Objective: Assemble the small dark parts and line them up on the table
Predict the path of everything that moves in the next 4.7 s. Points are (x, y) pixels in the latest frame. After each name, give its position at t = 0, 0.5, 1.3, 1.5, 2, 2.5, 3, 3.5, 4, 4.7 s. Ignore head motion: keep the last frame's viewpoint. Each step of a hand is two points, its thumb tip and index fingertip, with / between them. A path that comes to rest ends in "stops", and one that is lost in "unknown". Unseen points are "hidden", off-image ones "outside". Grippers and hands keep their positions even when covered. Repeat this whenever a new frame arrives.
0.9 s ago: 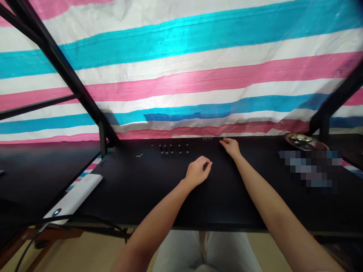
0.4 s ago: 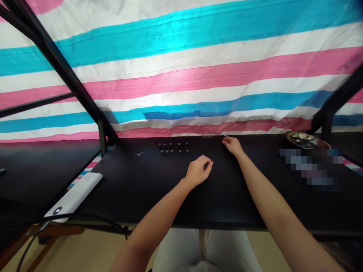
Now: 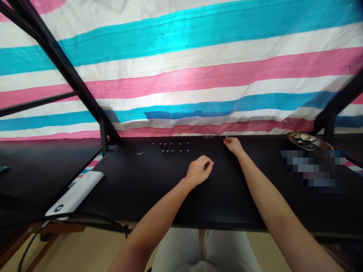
small dark rod with silver ends: (188, 147) (188, 147) (190, 148) (194, 149) (204, 154) stops
small screw: (225, 140) (225, 142) (226, 143) (225, 145) (210, 153) hidden hidden hidden hidden hidden
left hand: (212, 164)/(212, 166) (199, 155)/(200, 153) (189, 150)/(190, 147) (191, 151)/(191, 148) (201, 154)/(199, 152) (202, 154)/(200, 152) (202, 154)/(200, 151) (202, 153)/(200, 151) (202, 152)/(200, 151) (199, 151)/(200, 157)
right hand: (224, 142)/(223, 141) (224, 145)/(226, 142) (224, 146)/(227, 143) (224, 149)/(227, 147) (211, 151)/(210, 152) stops

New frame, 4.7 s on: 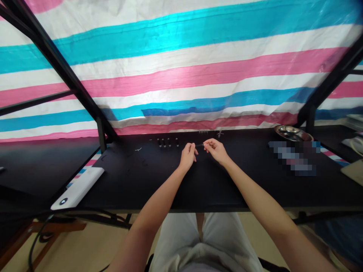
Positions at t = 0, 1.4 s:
small dark rod with silver ends: (199, 145) (206, 140)
right hand: (204, 145)/(205, 145) (210, 140)/(210, 140)

